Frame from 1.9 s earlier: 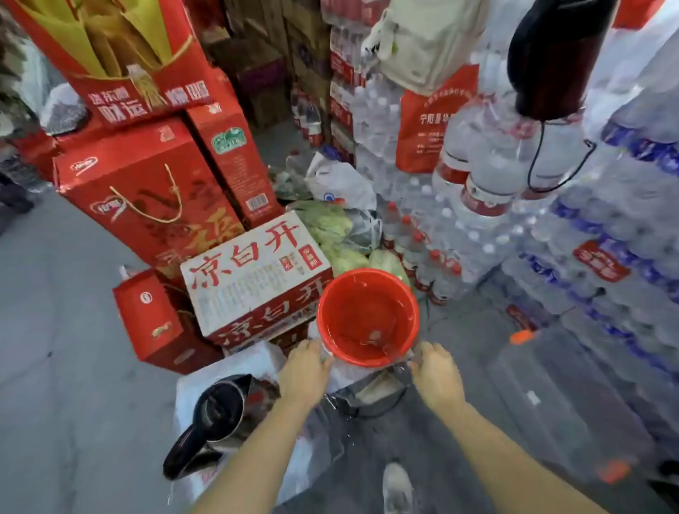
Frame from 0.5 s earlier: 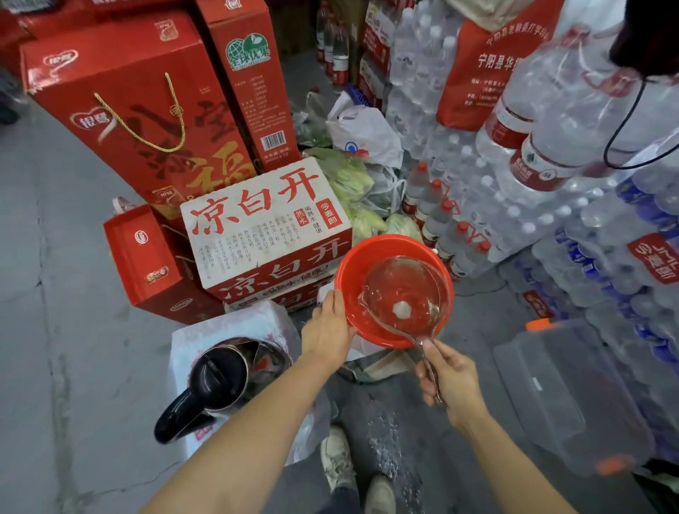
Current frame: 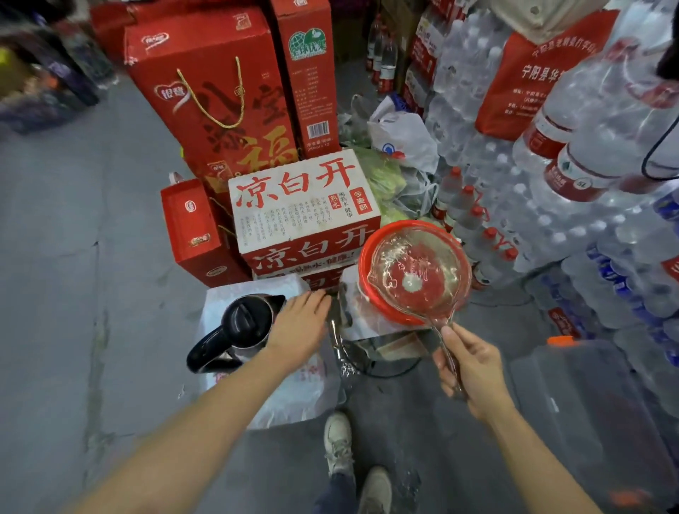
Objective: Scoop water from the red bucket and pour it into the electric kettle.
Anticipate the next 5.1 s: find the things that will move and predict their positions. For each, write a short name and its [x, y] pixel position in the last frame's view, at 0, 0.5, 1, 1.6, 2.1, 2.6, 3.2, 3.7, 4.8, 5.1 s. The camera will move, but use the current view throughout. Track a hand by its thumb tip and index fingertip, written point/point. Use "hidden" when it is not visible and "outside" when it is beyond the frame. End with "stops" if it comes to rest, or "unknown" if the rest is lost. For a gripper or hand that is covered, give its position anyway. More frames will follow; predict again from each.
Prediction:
steel electric kettle with black lid and handle: [255, 326] [260, 336] [239, 340] [228, 341] [226, 340] [224, 342] [220, 346] [240, 341] [259, 333] [251, 335]
clear plastic water ladle: [416, 274] [348, 298] [273, 323] [273, 312] [274, 305] [268, 302] [244, 297] [396, 271] [420, 276] [404, 278]
left hand: [323, 326]/[326, 293] [221, 342]/[243, 311] [233, 350]/[199, 313] [222, 361]/[182, 306] [217, 363]/[180, 307] [211, 361]/[178, 306] [196, 350]/[177, 306] [199, 346]/[180, 307] [197, 346]/[179, 313] [191, 352]/[170, 317]
right hand: [446, 327]/[431, 316] [381, 363]/[372, 350] [295, 391]/[304, 365] [295, 374]/[282, 371] [296, 366]/[286, 355] [285, 367]/[298, 345] [281, 373]/[285, 345] [400, 329]/[426, 302] [441, 323]/[450, 309] [434, 335]/[443, 310]

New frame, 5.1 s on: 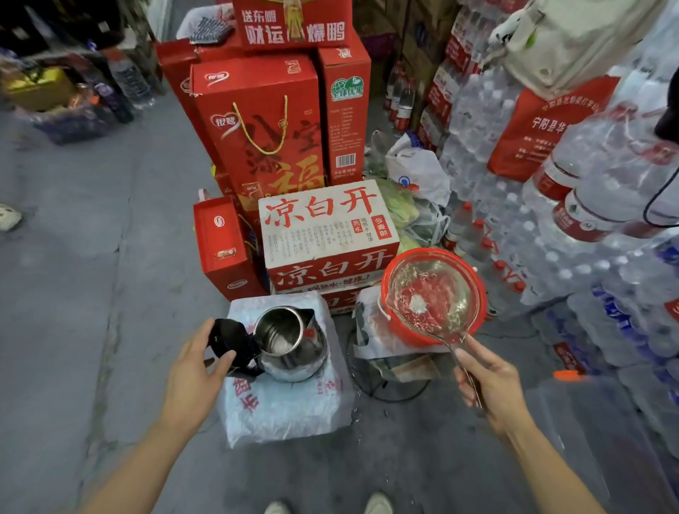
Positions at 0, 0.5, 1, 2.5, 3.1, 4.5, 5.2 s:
steel electric kettle with black lid and handle: [284, 342] [272, 349] [261, 352] [259, 352] [263, 352] [290, 341] [277, 346]
clear plastic water ladle: [431, 299] [344, 310] [333, 309] [319, 299] [300, 299] [432, 295] [380, 297]
left hand: [232, 354]/[214, 320] [235, 352]/[217, 318] [233, 352]/[215, 319] [231, 352]/[215, 319] [235, 350]/[218, 318] [231, 367]/[204, 336] [235, 364]/[212, 326]
right hand: [458, 353]/[464, 331] [353, 377]/[369, 342] [331, 374]/[351, 340] [316, 374]/[325, 340] [342, 390]/[319, 346] [454, 326]/[462, 316] [390, 361]/[405, 336]

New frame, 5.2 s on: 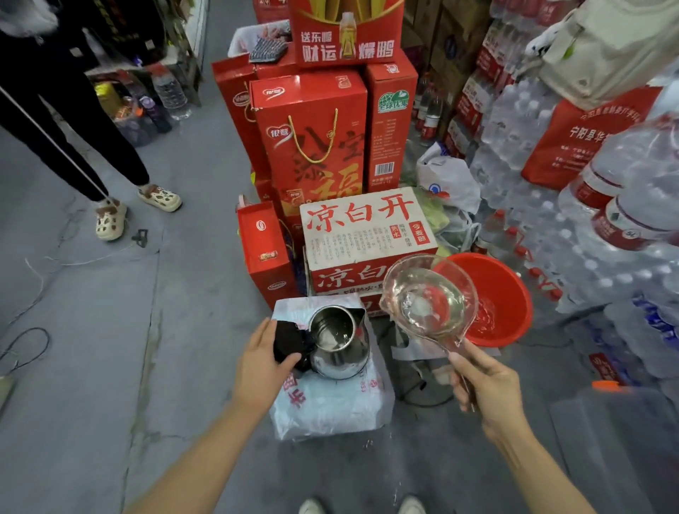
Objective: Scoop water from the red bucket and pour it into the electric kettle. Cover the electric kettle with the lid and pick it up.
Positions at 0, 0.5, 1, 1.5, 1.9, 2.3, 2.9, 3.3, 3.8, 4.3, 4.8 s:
clear plastic water ladle: [430, 299] [387, 304] [383, 300] [372, 296] [372, 298] [441, 298] [470, 310] stops
left hand: [299, 357]/[275, 321] [299, 354]/[277, 316] [300, 352]/[279, 314] [300, 351]/[280, 313] [301, 350]/[281, 313] [295, 356]/[277, 318] [317, 349]/[299, 309] [342, 337]/[324, 298] [322, 348]/[318, 306] [304, 358]/[300, 338] [305, 360]/[302, 346]
right hand: [450, 358]/[461, 335] [395, 362]/[413, 333] [394, 357]/[408, 333] [380, 359]/[387, 335] [380, 355]/[393, 328] [437, 350]/[446, 336] [472, 338]/[478, 340] [443, 346]/[453, 329] [341, 323]/[360, 314] [344, 335]/[365, 323] [337, 352]/[368, 333]

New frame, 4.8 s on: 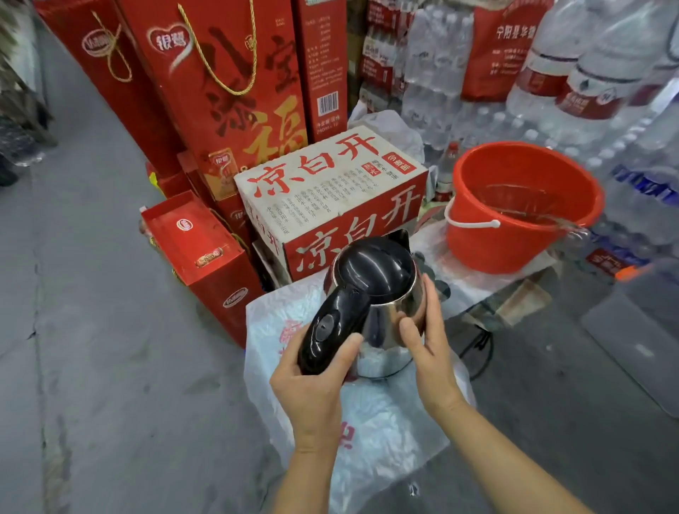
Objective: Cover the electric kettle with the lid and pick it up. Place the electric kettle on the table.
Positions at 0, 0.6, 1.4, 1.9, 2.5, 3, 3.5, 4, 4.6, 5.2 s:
steel electric kettle with black lid and handle: [371, 305] [492, 226] hidden hidden hidden hidden hidden hidden hidden hidden
left hand: [363, 335]/[335, 324] [493, 215]/[440, 145] unknown
right hand: [398, 310]/[422, 271] [530, 239]/[555, 197] unknown

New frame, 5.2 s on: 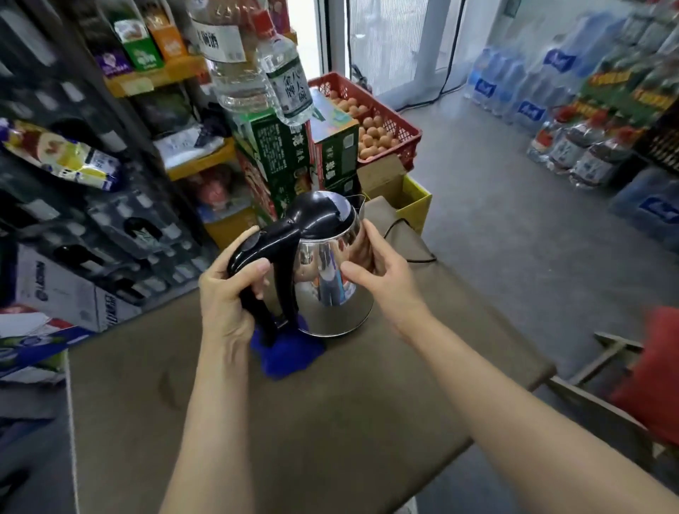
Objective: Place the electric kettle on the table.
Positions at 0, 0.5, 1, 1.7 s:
steel electric kettle with black lid and handle: [325, 265] [328, 253] [324, 251] [317, 256]
left hand: [270, 260]/[258, 228] [292, 266]/[276, 229] [271, 246]/[266, 242] [261, 257]/[258, 253]
right hand: [344, 268]/[365, 223] [350, 269]/[366, 222] [346, 202]/[343, 198] [340, 226]/[345, 206]

